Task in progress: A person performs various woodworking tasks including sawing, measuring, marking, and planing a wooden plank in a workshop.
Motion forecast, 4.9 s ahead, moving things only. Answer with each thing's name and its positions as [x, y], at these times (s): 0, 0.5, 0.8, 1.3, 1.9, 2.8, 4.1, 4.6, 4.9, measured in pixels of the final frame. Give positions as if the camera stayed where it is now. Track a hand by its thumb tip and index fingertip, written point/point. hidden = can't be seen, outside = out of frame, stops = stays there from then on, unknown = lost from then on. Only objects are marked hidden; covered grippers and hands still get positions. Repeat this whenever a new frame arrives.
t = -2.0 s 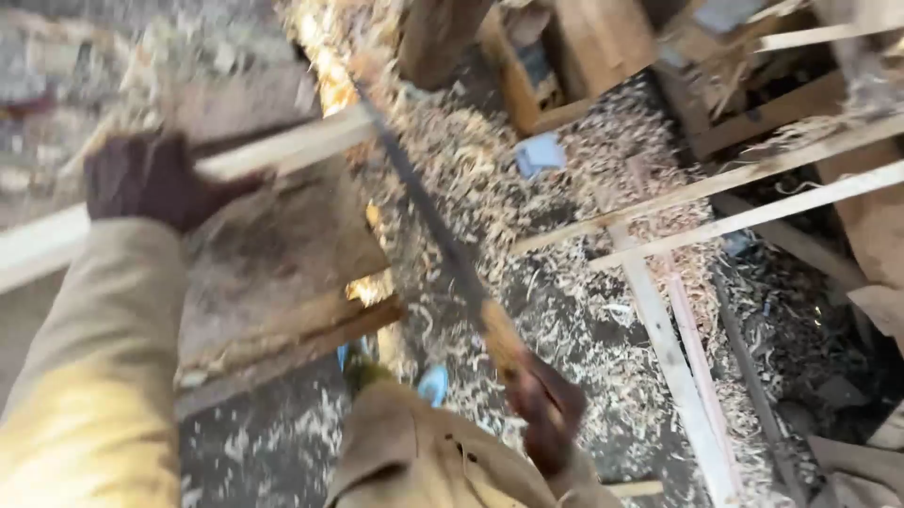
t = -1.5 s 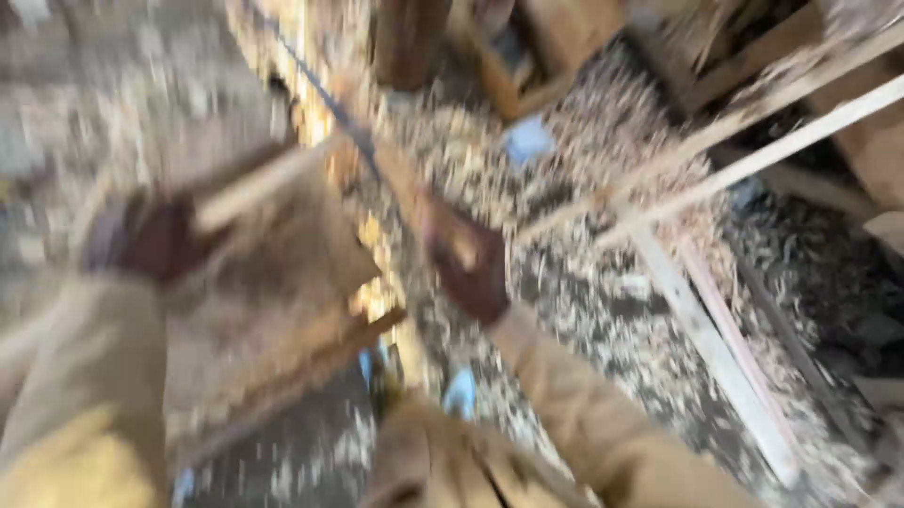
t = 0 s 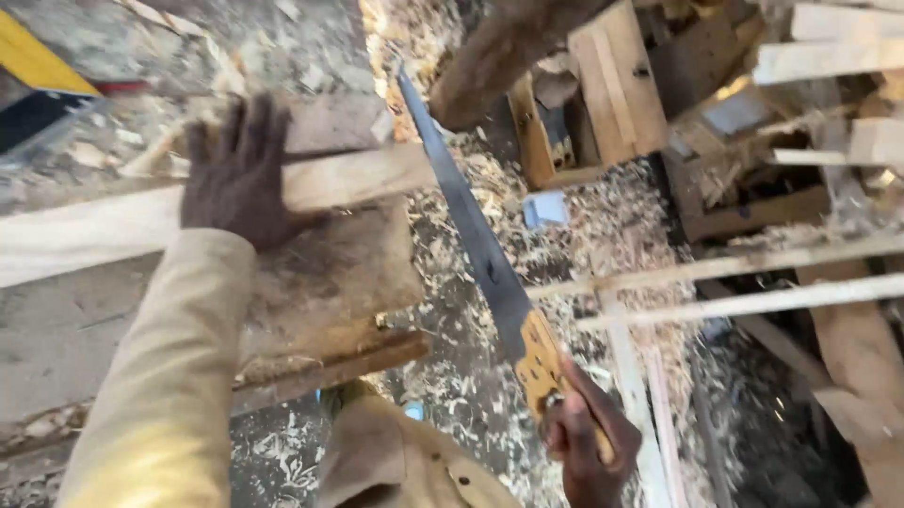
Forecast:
long hand saw with orange wooden handle: [494, 275] [500, 273] [455, 116] [464, 168] [478, 144] [517, 275] [525, 310] [542, 300] [470, 171]
long pale wooden plank: [172, 214] [199, 210] [181, 214] [170, 215] [175, 204] [180, 212] [157, 216] [171, 214] [175, 224]
left hand: [333, 214]/[283, 101] [342, 219]/[301, 103] [330, 219]/[299, 99] [340, 222]/[299, 105] [333, 210]/[305, 98] [344, 215]/[301, 101] [339, 214]/[301, 100] [335, 220]/[296, 103] [344, 218]/[293, 109]
right hand: [570, 401]/[570, 360] [555, 395]/[553, 358] [506, 174]/[489, 150] [502, 237]/[482, 204] [527, 214]/[473, 194] [563, 379]/[540, 318] [589, 447]/[581, 411] [588, 407]/[572, 346] [508, 221]/[485, 201]

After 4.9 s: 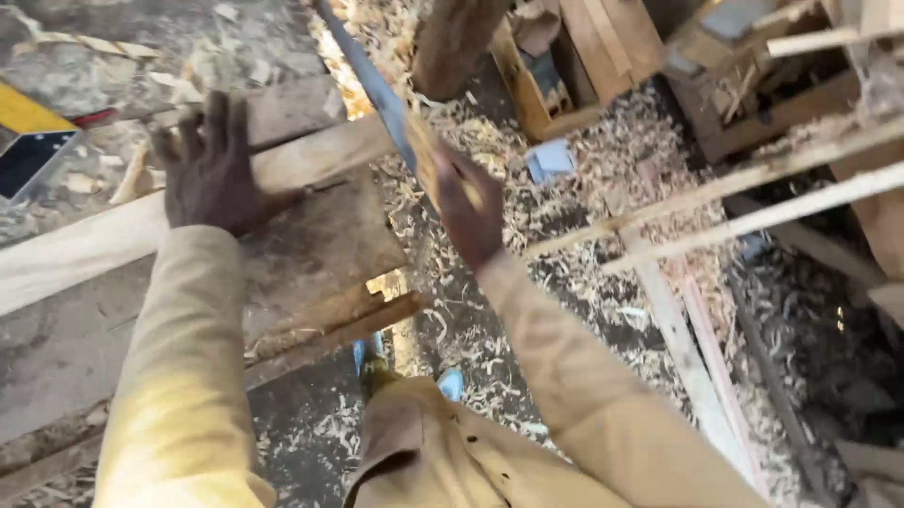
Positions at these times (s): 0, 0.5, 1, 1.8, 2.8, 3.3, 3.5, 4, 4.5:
long hand saw with orange wooden handle: [391, 116] [462, 221] [478, 242] [410, 165] [458, 218] [479, 272] [424, 164] [501, 278] [238, 119]
long pale wooden plank: [155, 223] [164, 194] [265, 185] [252, 182] [146, 220] [98, 246] [123, 239] [20, 272] outside
left hand: [307, 192]/[236, 97] [337, 177]/[268, 77] [349, 174]/[282, 81] [333, 175]/[280, 77] [339, 183]/[277, 80] [327, 188]/[265, 91] [327, 187]/[268, 88] [324, 190]/[261, 101] [220, 203]/[176, 174]
right hand: [437, 157]/[419, 144] [537, 321]/[524, 297] [554, 348]/[545, 321] [474, 222]/[461, 201] [529, 313]/[505, 282] [582, 385]/[567, 352] [462, 216]/[447, 191] [516, 287]/[504, 311] [252, 176]/[216, 153]

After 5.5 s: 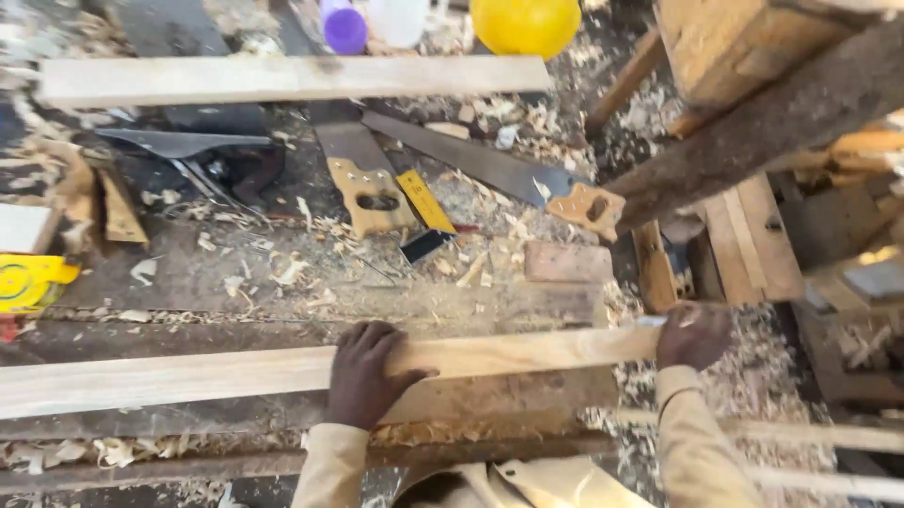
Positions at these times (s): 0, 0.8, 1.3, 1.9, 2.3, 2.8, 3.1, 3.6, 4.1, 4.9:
yellow tape measure: [28, 281] [28, 281] [350, 369] [605, 468] [455, 439] [220, 420] [193, 423] [199, 426] [204, 422] [207, 425]
red pencil: [465, 229] [563, 288] [594, 377] [646, 432] [728, 344] [714, 364] [530, 358] [386, 361] [386, 334] [394, 363]
left hand: [435, 373]/[405, 340] [303, 321]/[289, 324] [427, 365]/[407, 379] [630, 452]/[610, 442] [469, 410]/[447, 408] [261, 382]/[229, 393] [222, 378]/[193, 392] [222, 368]/[197, 393] [222, 366]/[196, 393] [211, 372]/[194, 394]
right hand: [686, 309]/[682, 311] [554, 291]/[556, 283] [606, 379]/[586, 361] [677, 434]/[667, 427] [727, 333]/[726, 331] [714, 356]/[709, 348] [545, 352]/[533, 341] [377, 367]/[377, 359] [368, 369]/[390, 362] [370, 361]/[370, 360]

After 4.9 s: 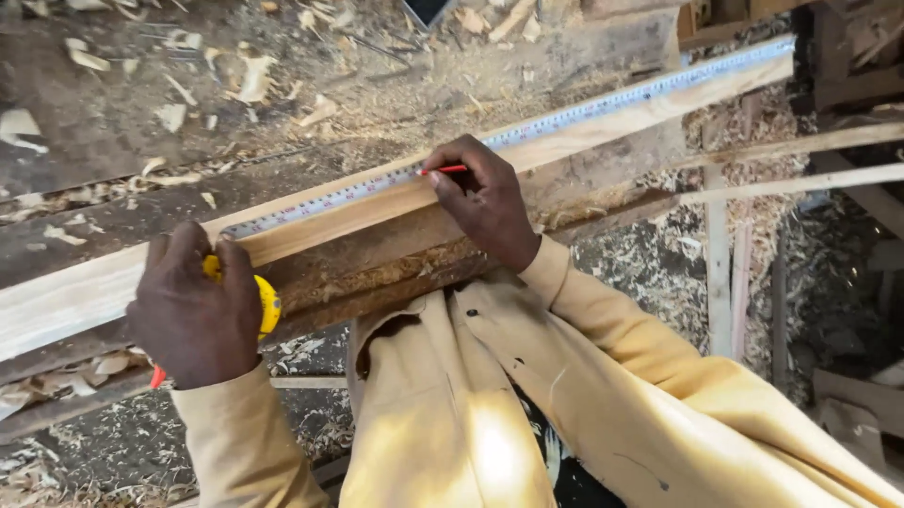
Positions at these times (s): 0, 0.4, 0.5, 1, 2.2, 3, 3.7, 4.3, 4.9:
long pale wooden plank: [325, 219] [325, 219] [325, 219] [325, 219] [325, 219] [385, 186] [374, 197] stops
yellow try square with black handle: [427, 8] [427, 8] [427, 8] [427, 8] outside [496, 151] [422, 187] [417, 188] [415, 191]
yellow tape measure: [246, 296] [240, 299] [243, 300] [243, 299] [236, 239] [88, 130] stops
red pencil: [449, 169] [440, 167] [441, 170] [441, 170] hidden [543, 147] [482, 164] [444, 168] [471, 241]
left hand: [216, 240]/[211, 272] [213, 241]/[206, 273] [213, 241]/[206, 272] [215, 240]/[208, 272] [292, 188]/[284, 184] [399, 223]/[369, 165] [441, 240]/[413, 173] [431, 240]/[411, 175] [428, 244]/[410, 177]
right hand: [427, 175]/[423, 173] [427, 173]/[420, 174] [427, 172]/[421, 174] [428, 176]/[421, 177] outside [513, 164]/[511, 152] [495, 177]/[471, 147] [452, 170]/[429, 141] [484, 239]/[459, 226]

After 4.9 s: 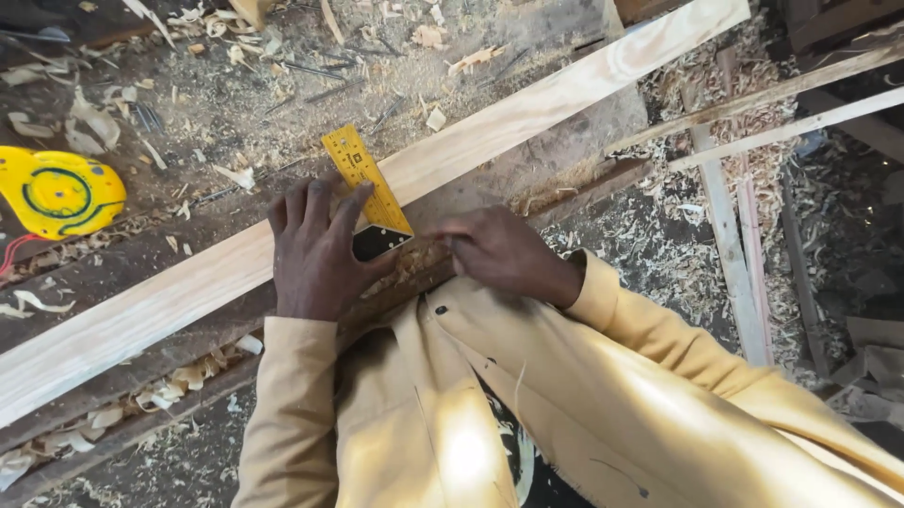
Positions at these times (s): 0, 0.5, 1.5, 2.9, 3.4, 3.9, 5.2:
long pale wooden plank: [339, 212] [329, 217] [349, 211] [373, 208] [387, 206] [381, 205] [396, 184]
yellow try square with black handle: [374, 198] [458, 174] [384, 166] [433, 163] [429, 171] [439, 169] [262, 61]
red pencil: [438, 237] [433, 223] [422, 193] hidden hidden [479, 174] [366, 24]
left hand: [399, 247]/[365, 185] [306, 261]/[270, 208] [404, 231]/[392, 194] [372, 240]/[355, 187] [425, 246]/[386, 171] [426, 230]/[420, 177] unknown
right hand: [448, 233]/[425, 225] [476, 215]/[467, 220] [426, 197]/[416, 218] [448, 205]/[439, 216] [439, 204]/[435, 221] [504, 171]/[490, 160] [410, 17]/[392, 14]

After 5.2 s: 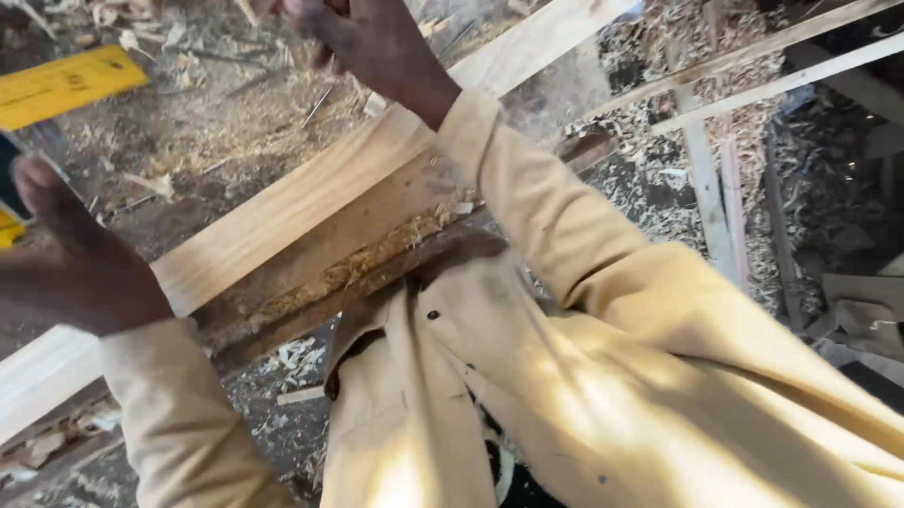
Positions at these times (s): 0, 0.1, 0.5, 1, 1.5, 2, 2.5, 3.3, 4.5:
long pale wooden plank: [290, 212] [290, 212] [394, 150] outside outside outside outside outside outside
yellow try square with black handle: [86, 84] [47, 71] [47, 71] hidden hidden hidden hidden hidden hidden
red pencil: [280, 8] outside stops
right hand: [293, 12]/[282, 5] outside/[373, 2] [489, 20]/outside outside outside [792, 82]/[788, 74] [803, 130]/[795, 108] outside outside

